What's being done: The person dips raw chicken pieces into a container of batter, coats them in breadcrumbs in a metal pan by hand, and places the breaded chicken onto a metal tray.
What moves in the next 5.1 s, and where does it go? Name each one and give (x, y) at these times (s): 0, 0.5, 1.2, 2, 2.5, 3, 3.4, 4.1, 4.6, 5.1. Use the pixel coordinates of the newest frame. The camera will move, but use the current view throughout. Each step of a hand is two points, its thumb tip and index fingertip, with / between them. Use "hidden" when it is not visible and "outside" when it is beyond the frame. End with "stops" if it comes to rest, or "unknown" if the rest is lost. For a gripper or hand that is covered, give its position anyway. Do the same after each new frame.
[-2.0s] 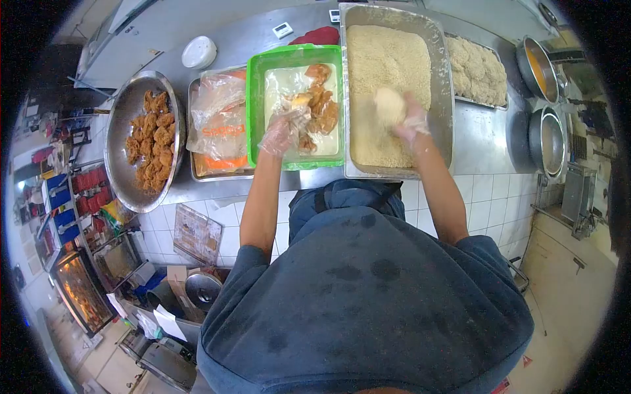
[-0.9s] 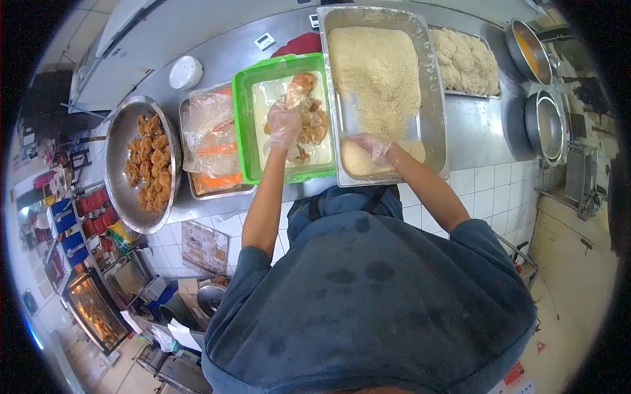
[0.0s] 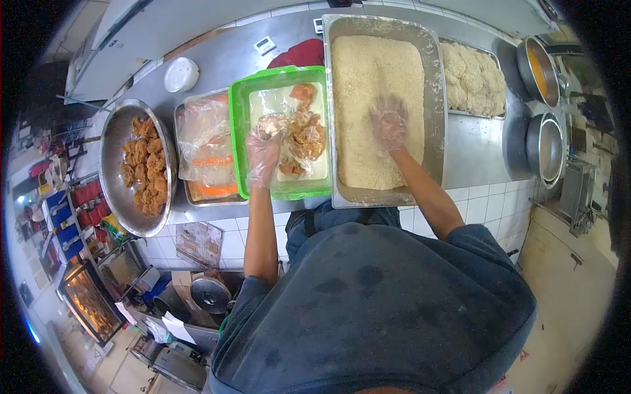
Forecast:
chicken piece: hidden hidden hidden (379, 122) (398, 114) (457, 90) (493, 91) hidden hidden hidden
chicken piece: (270, 126) (272, 125) (280, 128) (279, 133) (266, 131) (246, 131) (258, 138) (346, 75) (358, 70) (328, 72)
left hand: (283, 128)/(279, 120) (271, 134)/(269, 126) (280, 137)/(278, 126) (279, 151)/(279, 136) (267, 151)/(261, 143) (259, 141)/(248, 138) (277, 141)/(262, 137) (387, 82)/(375, 69) (384, 68)/(380, 59) (357, 70)/(350, 61)

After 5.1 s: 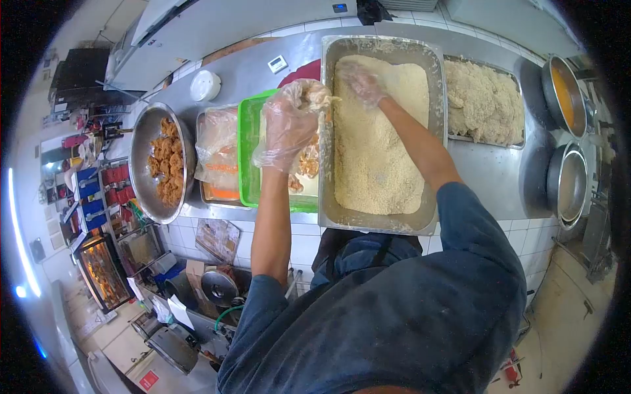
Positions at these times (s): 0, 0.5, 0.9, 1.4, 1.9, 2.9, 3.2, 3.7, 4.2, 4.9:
chicken piece: (314, 97) (337, 95) (347, 96) (380, 97) (390, 121) (390, 121) hidden hidden hidden hidden
chicken piece: (306, 113) (306, 113) (306, 113) (306, 113) (306, 113) (294, 108) (302, 113) (300, 106) (275, 107) (286, 120)
left hand: (321, 98)/(316, 88) (338, 99)/(334, 90) (347, 100)/(346, 95) (388, 106)/(384, 93) (311, 163)/(288, 134) (297, 106)/(299, 106) (300, 106)/(289, 110) (302, 100)/(299, 105) (284, 108)/(282, 110) (301, 127)/(294, 119)
right hand: (344, 83)/(343, 70) (351, 178)/(346, 162) (375, 135)/(384, 113) (411, 170)/(419, 150) (354, 143)/(358, 129) (390, 149)/(375, 144) (398, 163)/(415, 153) (359, 171)/(363, 175) (376, 152)/(360, 153) (341, 142)/(343, 130)

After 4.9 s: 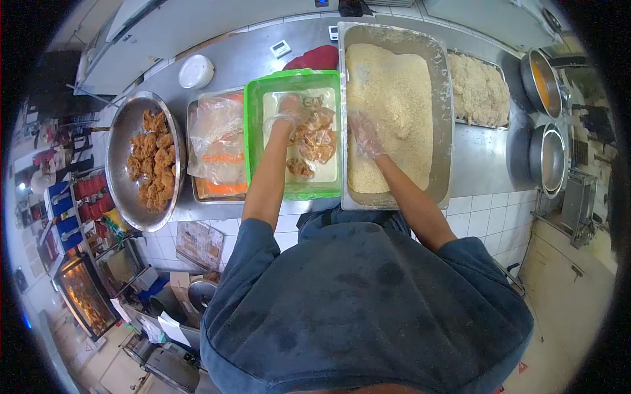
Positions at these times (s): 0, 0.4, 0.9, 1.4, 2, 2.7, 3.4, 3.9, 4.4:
chicken piece: (295, 104) (272, 98) (283, 108) (285, 103) (281, 108) (273, 108) (278, 96) (274, 108) (277, 115)
left hand: (312, 111)/(302, 103) (283, 99)/(274, 95) (282, 104)/(276, 103) (291, 109)/(282, 105) (275, 109)/(271, 107) (270, 118)/(264, 116) (281, 105)/(275, 101) (280, 116)/(278, 112) (280, 124)/(275, 122)
right hand: (350, 126)/(349, 115) (354, 148)/(354, 152) (357, 153)/(361, 162) (406, 152)/(404, 148) (386, 94)/(393, 88) (381, 103)/(386, 87) (376, 123)/(385, 103) (382, 142)/(389, 120) (379, 105)/(387, 95)

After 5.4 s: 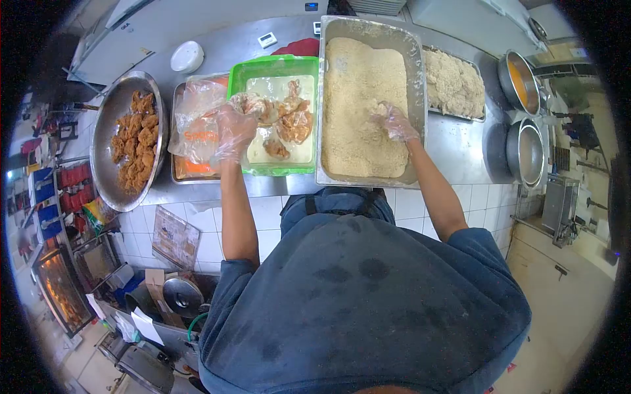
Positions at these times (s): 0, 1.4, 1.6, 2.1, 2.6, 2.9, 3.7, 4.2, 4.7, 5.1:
chicken piece: (379, 111) (468, 78) (461, 73) hidden hidden hidden hidden hidden hidden hidden
chicken piece: (254, 106) (271, 113) (272, 114) (333, 79) (357, 66) (365, 83) (363, 90) (363, 90) hidden hidden
chicken piece: hidden hidden hidden hidden hidden hidden hidden (273, 110) (268, 87) (279, 91)
left hand: (250, 111)/(240, 114) (286, 101)/(265, 102) (287, 106)/(269, 101) (359, 71)/(354, 64) (368, 63)/(369, 60) (377, 96)/(374, 92) (277, 119)/(266, 114) (283, 110)/(273, 113) (271, 87)/(264, 91) (286, 101)/(282, 97)
right hand: (371, 118)/(375, 107) (464, 76)/(466, 62) (457, 66)/(459, 55) (414, 121)/(405, 112) (379, 121)/(374, 115) (392, 143)/(391, 135) (375, 154)/(376, 142) (365, 109)/(347, 111) (380, 75)/(380, 75) (327, 92)/(330, 89)

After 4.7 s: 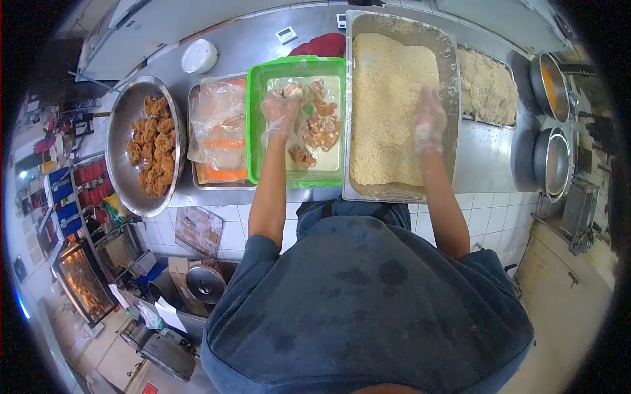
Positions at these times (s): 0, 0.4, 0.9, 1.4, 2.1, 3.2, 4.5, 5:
chicken piece: (291, 93) (303, 97) (292, 97) (286, 96) (275, 94) (281, 87) (280, 108) (277, 111)
left hand: (294, 93)/(286, 97) (311, 108)/(306, 103) (300, 102)/(293, 94) (289, 100)/(281, 94) (275, 97)/(270, 95) (283, 90)/(277, 85) (286, 112)/(279, 105) (285, 116)/(275, 108)
right hand: (416, 87)/(415, 84) (354, 95)/(357, 90) (363, 139)/(361, 136) (395, 125)/(389, 123) (383, 69)/(395, 65) (378, 102)/(392, 84) (379, 99)/(392, 87) (382, 130)/(385, 116)

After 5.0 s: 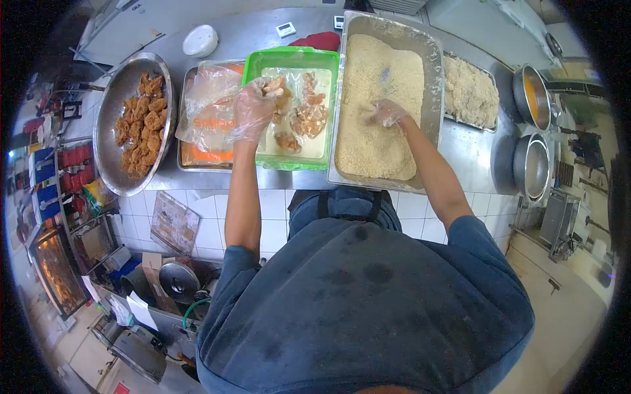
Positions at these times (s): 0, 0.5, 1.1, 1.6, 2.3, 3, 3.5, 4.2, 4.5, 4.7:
chicken piece: (373, 115) (387, 123) (414, 101) (508, 105) hidden hidden hidden hidden hidden hidden
chicken piece: (273, 87) (264, 84) (261, 95) (285, 106) (300, 96) (366, 66) (387, 65) (379, 119) stops
left hand: (280, 92)/(272, 85) (271, 92)/(260, 88) (287, 93)/(273, 84) (316, 98)/(302, 92) (347, 89)/(329, 81) (412, 70)/(401, 61) (404, 65)/(395, 59) (346, 128)/(317, 87) (309, 131)/(300, 111) (295, 128)/(278, 110)
right hand: (367, 122)/(371, 111) (391, 120)/(391, 110) (420, 104)/(417, 97) (508, 104)/(509, 90) (489, 81)/(489, 66) (367, 156)/(354, 148) (405, 136)/(404, 127) (396, 139)/(400, 136) (389, 147)/(384, 146) (371, 143)/(369, 142)

